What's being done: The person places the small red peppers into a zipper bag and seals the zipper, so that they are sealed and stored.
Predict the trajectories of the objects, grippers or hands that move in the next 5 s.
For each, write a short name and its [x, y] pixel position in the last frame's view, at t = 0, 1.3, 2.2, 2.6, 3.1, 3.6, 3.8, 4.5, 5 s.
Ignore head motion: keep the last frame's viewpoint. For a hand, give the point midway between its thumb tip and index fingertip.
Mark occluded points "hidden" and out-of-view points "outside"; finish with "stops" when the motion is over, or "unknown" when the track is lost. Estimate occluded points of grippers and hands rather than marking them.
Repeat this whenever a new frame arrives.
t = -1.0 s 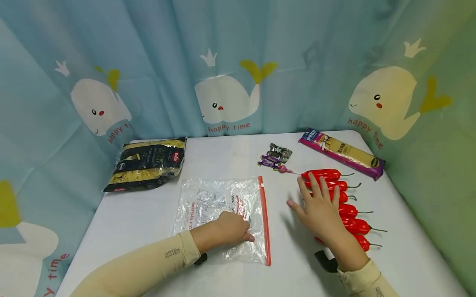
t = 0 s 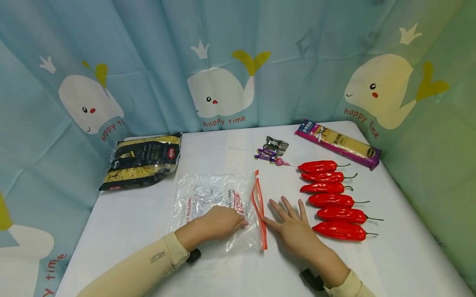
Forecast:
small red pepper: [341, 231] [336, 233] [299, 225] [264, 220] [259, 220] [254, 220] [244, 218] [233, 221] [233, 223]
left hand: [251, 226] [240, 220] stops
right hand: [277, 225] [345, 233] [314, 228] [282, 219] [297, 220] [295, 225] [285, 223] [275, 216] [343, 216]

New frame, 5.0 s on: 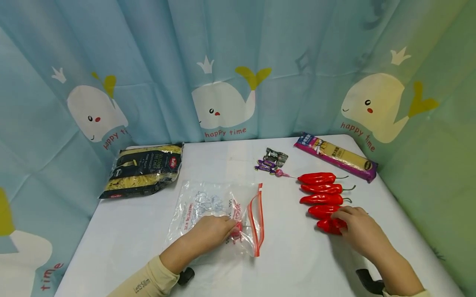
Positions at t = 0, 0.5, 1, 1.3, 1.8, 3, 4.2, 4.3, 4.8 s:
small red pepper: [339, 227] [338, 228] [311, 227] [284, 227] [259, 222] [238, 217] [219, 212] stops
small red pepper: [329, 212] [329, 212] [329, 212] [329, 212] [329, 212] [329, 212] [329, 213] [330, 213] [313, 216]
right hand: [343, 226] [354, 231] [324, 232] [298, 229] [273, 223] [279, 224] [342, 216] [343, 217] [325, 221]

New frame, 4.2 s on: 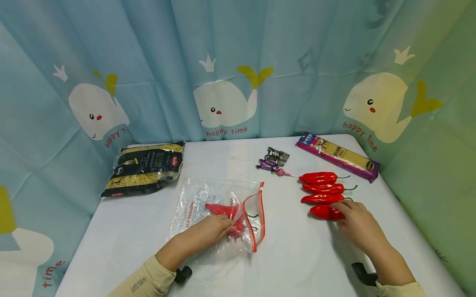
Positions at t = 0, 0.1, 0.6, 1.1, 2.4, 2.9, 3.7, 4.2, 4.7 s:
small red pepper: [331, 213] [331, 213] [315, 216] [272, 221] [254, 222] [230, 201] stops
small red pepper: [324, 199] [324, 199] [324, 199] [324, 199] [324, 199] [324, 199] [323, 200] [320, 205] [288, 217]
right hand: [344, 216] [345, 217] [327, 221] [285, 225] [293, 234] [268, 218] [337, 202] [335, 209] [302, 219]

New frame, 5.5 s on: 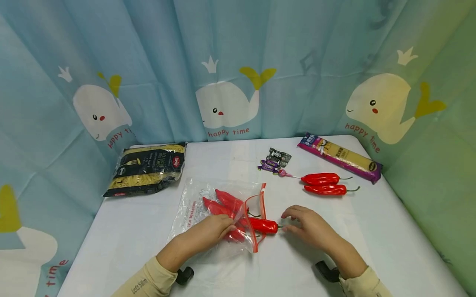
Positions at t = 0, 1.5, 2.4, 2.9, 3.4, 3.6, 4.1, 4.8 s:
small red pepper: [259, 225] [208, 217] stops
small red pepper: [326, 190] [326, 190] [294, 208] [262, 223] [254, 226] [254, 226] [251, 223] [227, 206]
right hand: [290, 226] [299, 203] [311, 211] [279, 224] [289, 215] [303, 222] [291, 227] [272, 212]

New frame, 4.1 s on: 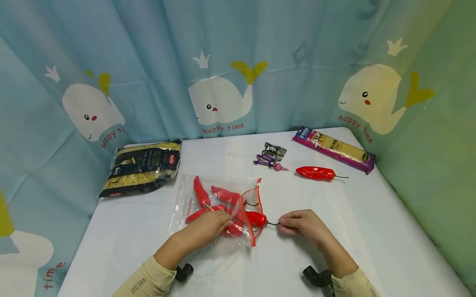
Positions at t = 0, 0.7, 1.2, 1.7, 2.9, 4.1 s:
small red pepper: [248, 218] [224, 202] stops
small red pepper: [316, 173] [316, 173] [315, 173] [316, 174] [260, 210] [253, 219]
right hand: [288, 221] [268, 206] [318, 179] [334, 176] [278, 210] [289, 229]

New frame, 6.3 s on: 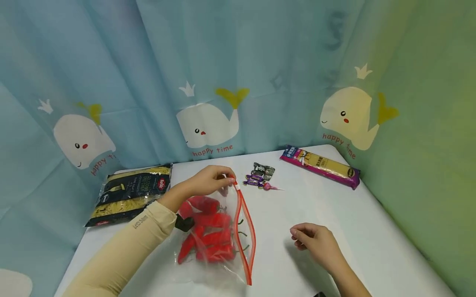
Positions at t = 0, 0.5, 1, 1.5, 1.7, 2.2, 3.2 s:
clear zipper bag with red seal: [214, 232] [226, 208] [221, 206] [217, 211] [215, 211] [212, 205] [209, 208]
left hand: [243, 184] [216, 165] [222, 164] [219, 170] [213, 168] [173, 158] [164, 161]
right hand: [299, 231] [309, 195] [247, 162] [226, 173] [226, 175] [251, 174] [293, 191]

